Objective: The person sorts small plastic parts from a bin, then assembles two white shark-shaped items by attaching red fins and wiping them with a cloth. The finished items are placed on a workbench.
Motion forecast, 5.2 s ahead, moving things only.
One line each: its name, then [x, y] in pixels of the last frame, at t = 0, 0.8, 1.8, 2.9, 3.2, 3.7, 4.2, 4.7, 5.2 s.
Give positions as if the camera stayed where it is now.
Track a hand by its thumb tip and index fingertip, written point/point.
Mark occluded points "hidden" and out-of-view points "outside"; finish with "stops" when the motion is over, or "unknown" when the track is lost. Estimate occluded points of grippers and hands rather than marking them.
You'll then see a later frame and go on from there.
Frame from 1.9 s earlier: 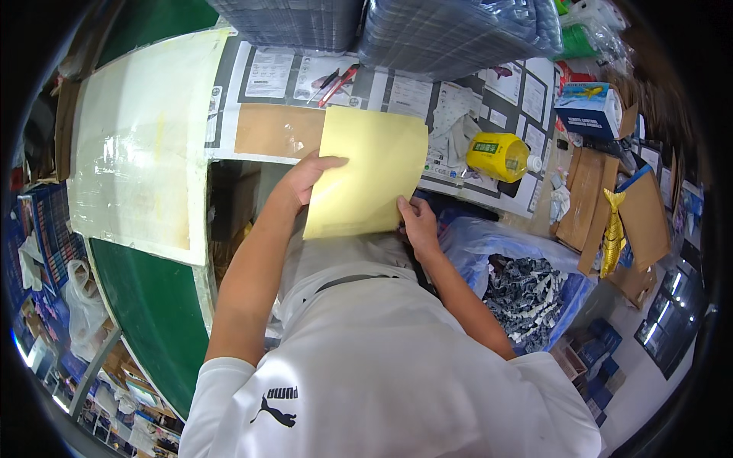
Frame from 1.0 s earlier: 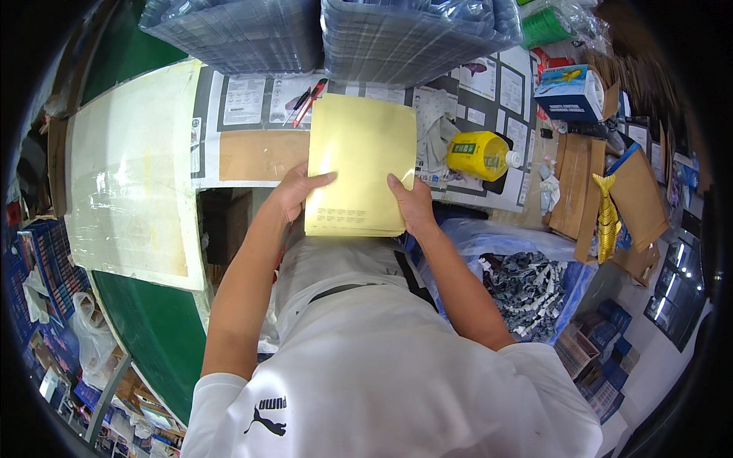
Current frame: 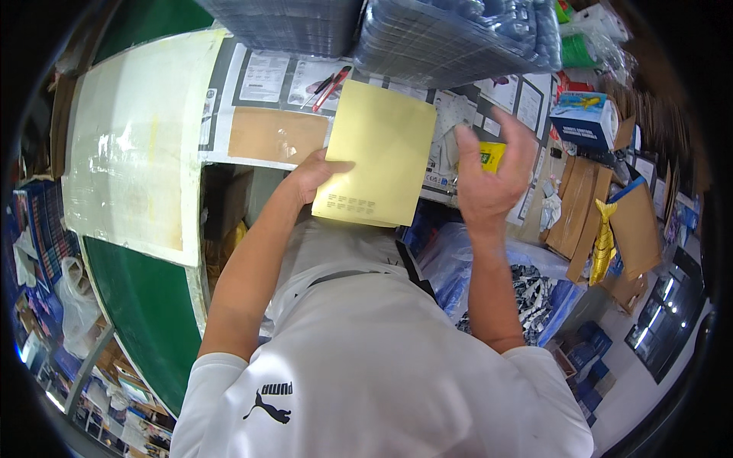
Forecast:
stack of yellow sheets: [377, 153] [384, 136] [380, 135] [383, 139] [383, 139] [383, 139] [383, 139] hidden hidden
stack of clear plastic trays: [456, 37] [439, 22] [477, 24] [477, 24] [477, 24] [477, 24] hidden hidden hidden
left hand: [353, 166]/[357, 159] [364, 144]/[366, 137] [345, 143]/[334, 123] [302, 214]/[297, 199] [304, 140]/[300, 140] [311, 86]/[307, 80] [424, 246]/[430, 228] [460, 372]/[443, 373] [489, 336]/[480, 331]
right hand: [457, 134]/[495, 110] [491, 2]/outside [437, 144]/[439, 127] [440, 141]/[449, 125] [423, 192]/[429, 175] [377, 296]/[381, 291] [389, 327]/[410, 330] [439, 350]/[442, 344] [278, 284]/[276, 278]

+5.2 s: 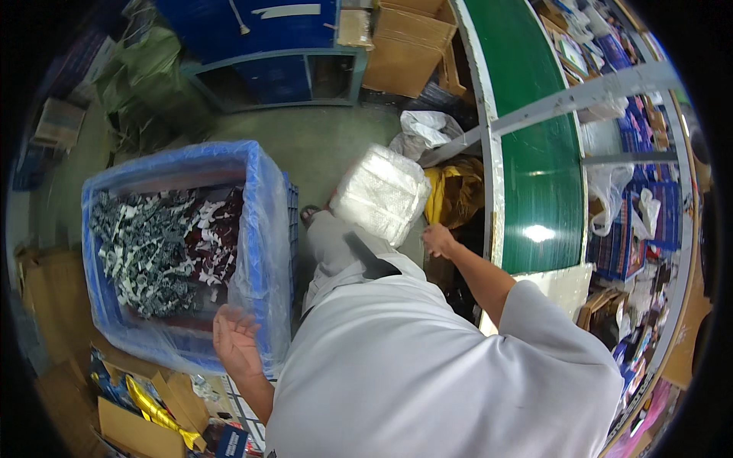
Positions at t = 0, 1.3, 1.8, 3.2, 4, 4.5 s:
left hand: [218, 321]/[224, 307] [202, 262]/[211, 260] [202, 181]/[190, 198] [220, 162]/[220, 170] [206, 171]/[211, 183] [205, 183]/[210, 197]
right hand: [420, 237]/[421, 241] [366, 230]/[371, 240] [372, 180]/[370, 184] [385, 143]/[384, 151] [413, 29]/[405, 46] [414, 48]/[409, 64]

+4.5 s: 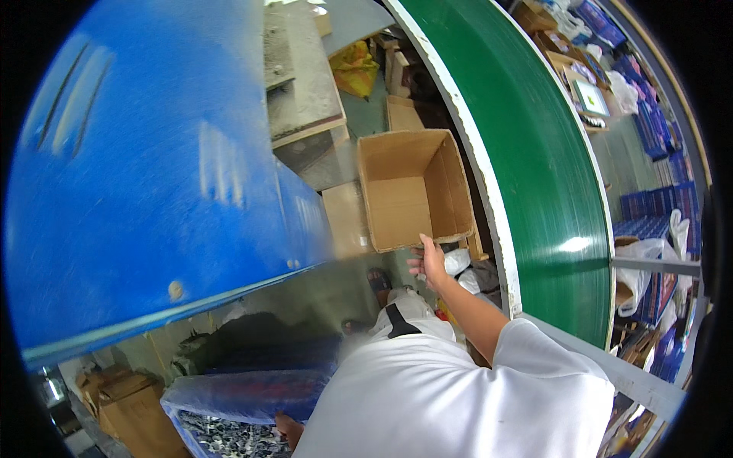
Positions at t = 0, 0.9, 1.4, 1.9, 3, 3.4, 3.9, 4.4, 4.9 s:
grey crackle-patterned strip with white back: hidden hidden hidden hidden [256, 404] [239, 405] stops
left hand: [274, 409]/[281, 410] [297, 413]/[296, 409] [335, 452]/[335, 452] outside [271, 400]/[274, 399] [260, 391]/[263, 394] [260, 388]/[263, 391] [261, 388]/[263, 393] [263, 390]/[267, 396]
right hand: [424, 235]/[422, 240] [347, 311]/[352, 304] [270, 368]/[272, 360] [252, 431]/[252, 426] [253, 410]/[249, 404] [240, 408]/[242, 407] stops

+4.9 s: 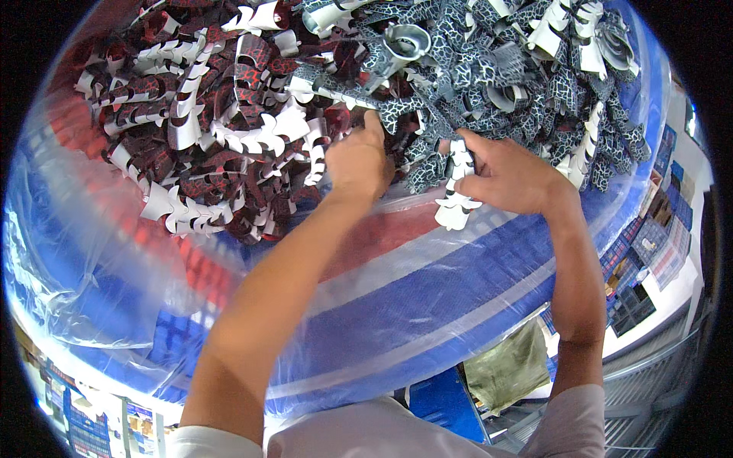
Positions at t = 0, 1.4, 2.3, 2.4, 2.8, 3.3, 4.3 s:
left hand: [377, 159]/[369, 130] [351, 118]/[355, 101] [264, 188]/[261, 168] [255, 190]/[250, 170] [294, 197]/[275, 160] [334, 147]/[343, 120] [312, 103]/[330, 86]

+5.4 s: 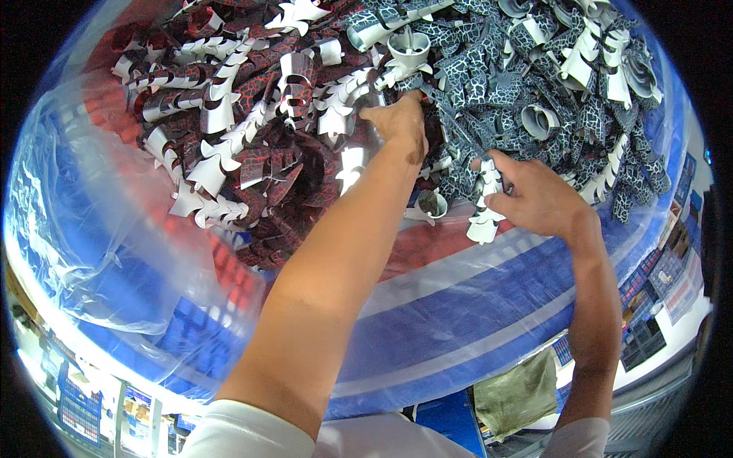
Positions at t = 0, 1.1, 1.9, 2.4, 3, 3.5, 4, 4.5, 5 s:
red crackle-patterned strips: hidden hidden hidden [412, 226] [384, 199] [187, 228] [193, 222] stops
left hand: [419, 90]/[381, 108] [219, 225]/[225, 189] [410, 161]/[403, 140] [433, 173]/[404, 152] [401, 188]/[397, 163] [316, 176]/[308, 165] [424, 197]/[413, 189] [439, 193]/[439, 187] [284, 287]/[295, 260]
right hand: [497, 200]/[491, 168] [502, 184]/[504, 178] [506, 187]/[519, 182] [503, 184]/[518, 180] [503, 183]/[507, 175] [502, 180]/[508, 171] [504, 180]/[519, 175] [504, 181]/[519, 179] [507, 184]/[517, 184]

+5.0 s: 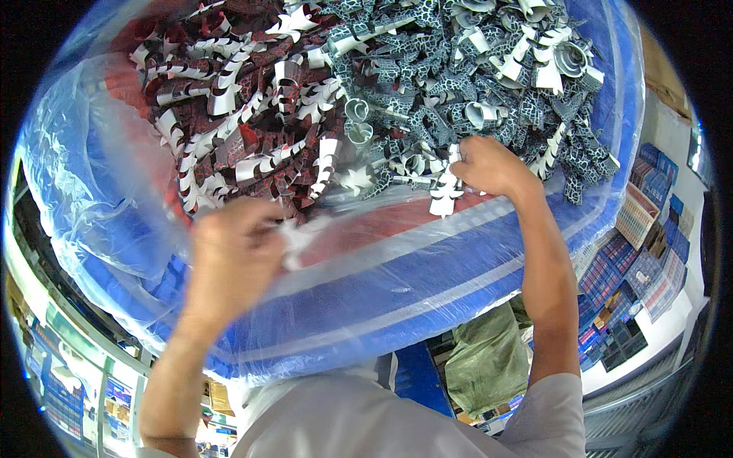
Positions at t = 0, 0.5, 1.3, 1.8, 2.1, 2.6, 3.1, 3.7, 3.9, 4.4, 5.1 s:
grey crackle-patterned strip with white back: [447, 183] [452, 188] [458, 191] [460, 193] [460, 195] [459, 194] [462, 193] [455, 177] [458, 174] [463, 175] [467, 170]
red crackle-patterned strip: hidden hidden hidden hidden hidden hidden hidden [402, 152] [405, 148] [413, 148] [196, 138]
left hand: [269, 236]/[279, 216] [391, 137]/[392, 127] [400, 108]/[390, 104] [445, 106]/[420, 95] [441, 106]/[424, 105] [442, 95]/[443, 103] [431, 104]/[426, 112] [406, 106]/[405, 110] [403, 103]/[402, 110] [413, 114]/[417, 117] [171, 113]/[184, 114]
right hand: [461, 168]/[472, 170] [468, 167]/[483, 170] [470, 167]/[485, 168] [469, 167]/[486, 168] [469, 168]/[487, 169] [469, 167]/[484, 170] [471, 167]/[486, 172] [478, 163]/[486, 163] [481, 158]/[488, 157] [489, 160]/[496, 159] [375, 98]/[376, 100]

